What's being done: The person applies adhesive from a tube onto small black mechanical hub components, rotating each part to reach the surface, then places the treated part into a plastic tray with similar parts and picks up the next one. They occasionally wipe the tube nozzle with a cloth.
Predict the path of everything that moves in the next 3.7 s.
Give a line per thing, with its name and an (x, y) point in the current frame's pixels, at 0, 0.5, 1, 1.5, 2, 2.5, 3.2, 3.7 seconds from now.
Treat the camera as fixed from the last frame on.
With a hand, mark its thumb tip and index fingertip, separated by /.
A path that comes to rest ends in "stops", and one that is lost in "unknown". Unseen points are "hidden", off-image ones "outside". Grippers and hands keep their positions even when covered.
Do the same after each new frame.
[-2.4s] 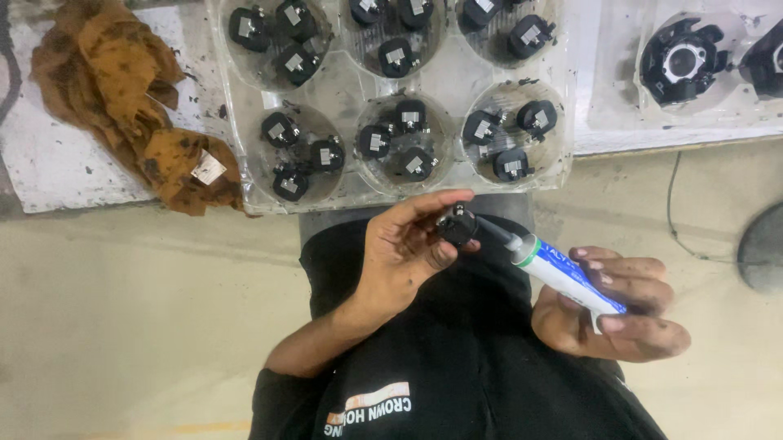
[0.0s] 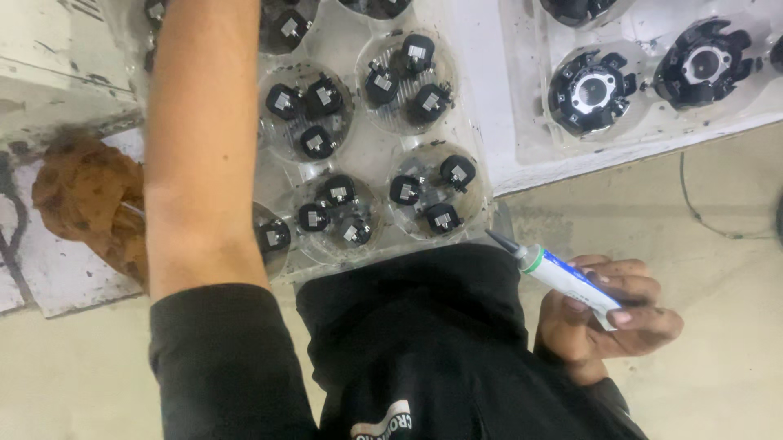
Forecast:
blue and white adhesive tube: (562, 276) (540, 276) (525, 285) (477, 304) (459, 324) (452, 336) (463, 326) (469, 323)
small black hub component: hidden hidden (306, 12) (348, 284) (353, 293) (363, 290) (362, 283) (385, 299)
right hand: (578, 291)/(628, 309) (555, 290)/(607, 308) (548, 296)/(589, 304) (495, 309)/(541, 324) (470, 336)/(507, 356) (479, 376)/(494, 368) (476, 345)/(502, 362) (493, 331)/(522, 361)

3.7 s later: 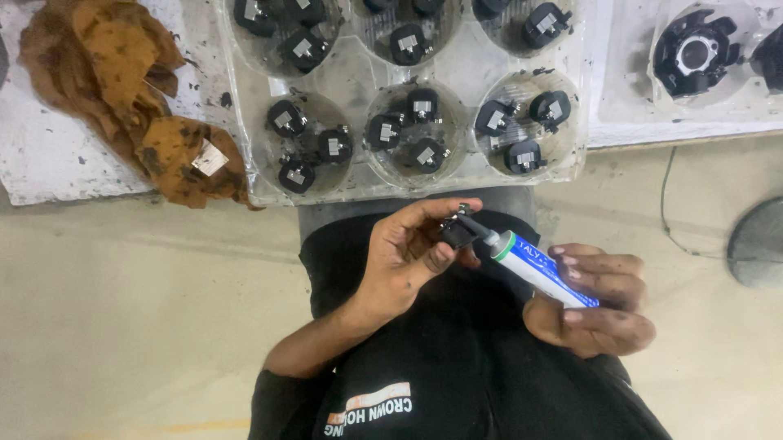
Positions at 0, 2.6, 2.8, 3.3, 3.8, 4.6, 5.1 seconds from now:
blue and white adhesive tube: (535, 268) (579, 231) (563, 240) (527, 261) (523, 274) (527, 276) (551, 278)
small black hub component: hidden hidden (456, 162) (432, 217) (439, 226) (440, 221) (456, 237)
right hand: (561, 277)/(591, 308) (597, 241)/(639, 259) (583, 252)/(628, 264) (545, 265)/(587, 281) (519, 305)/(559, 309) (523, 307)/(566, 316) (568, 291)/(608, 311)

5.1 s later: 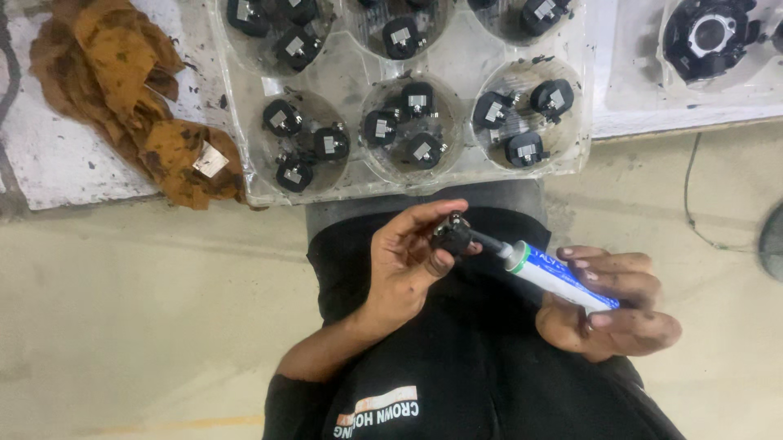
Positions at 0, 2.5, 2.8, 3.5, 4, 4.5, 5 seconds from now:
blue and white adhesive tube: (553, 275) (569, 214) (591, 233) (523, 289) stops
right hand: (571, 288)/(613, 308) (581, 226)/(623, 236) (606, 242)/(644, 254) (532, 304)/(587, 314) (536, 317)/(574, 316) (538, 301)/(574, 308) (541, 304)/(577, 312)

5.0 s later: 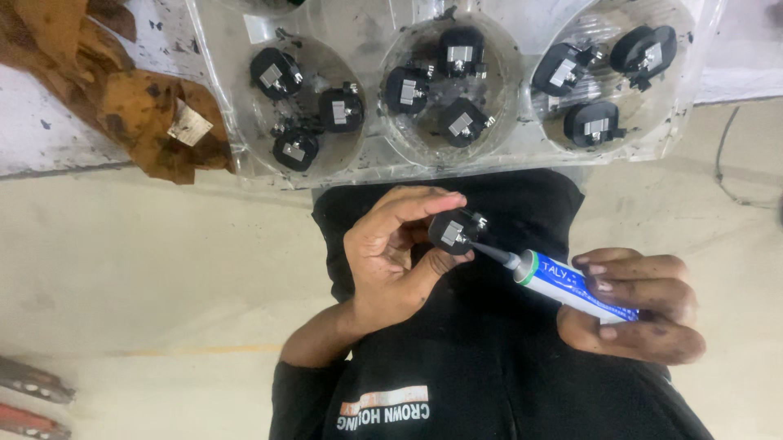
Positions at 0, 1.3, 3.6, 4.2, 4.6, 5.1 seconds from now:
blue and white adhesive tube: (566, 284) (568, 282) (681, 212) (537, 239) (552, 261) (546, 270)
small black hub component: (454, 231) (458, 252) hidden hidden hidden hidden
small black hub component: hidden hidden hidden (402, 188) (424, 215) (431, 226)
left hand: (464, 250)/(455, 199) (436, 274)/(459, 222) unknown
right hand: (584, 308)/(622, 318) (549, 318)/(621, 319) (696, 218)/(741, 242) (547, 268)/(603, 272) (551, 281)/(613, 300) (558, 290)/(601, 313)

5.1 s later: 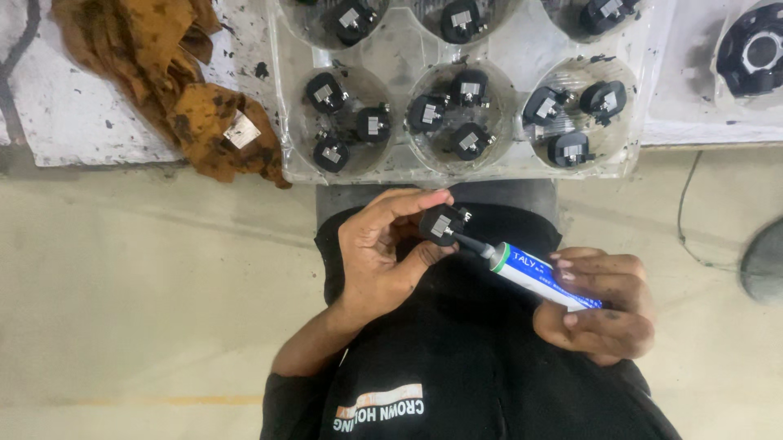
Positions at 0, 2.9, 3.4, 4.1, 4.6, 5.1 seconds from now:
blue and white adhesive tube: (536, 275) (639, 183) (633, 190) (590, 233) (556, 255) (551, 264)
small black hub component: hidden hidden hidden (433, 130) (451, 200) (457, 210)
right hand: (547, 292)/(584, 311) (647, 185)/(689, 211) (646, 196)/(691, 218) (603, 239)/(662, 258) (552, 283)/(608, 287) (565, 292)/(595, 304)

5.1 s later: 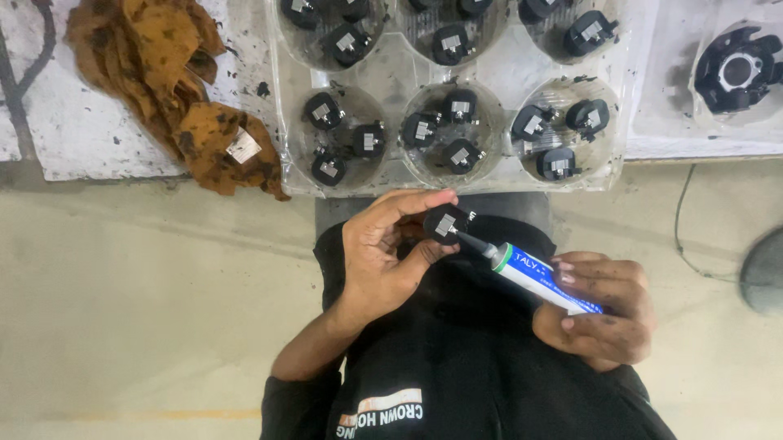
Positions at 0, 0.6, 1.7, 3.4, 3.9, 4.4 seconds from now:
blue and white adhesive tube: (537, 276) (539, 277) (551, 269) (641, 206) (644, 216) (612, 254)
small black hub component: (445, 224) (445, 219) (460, 235) hidden hidden hidden
left hand: (449, 242)/(447, 194) (452, 239)/(447, 190) (450, 258)/(463, 213) unknown
right hand: (551, 303)/(579, 315) (532, 302)/(572, 315) (551, 289)/(601, 304) (653, 211)/(685, 239) (654, 225)/(690, 252) (612, 257)/(658, 287)

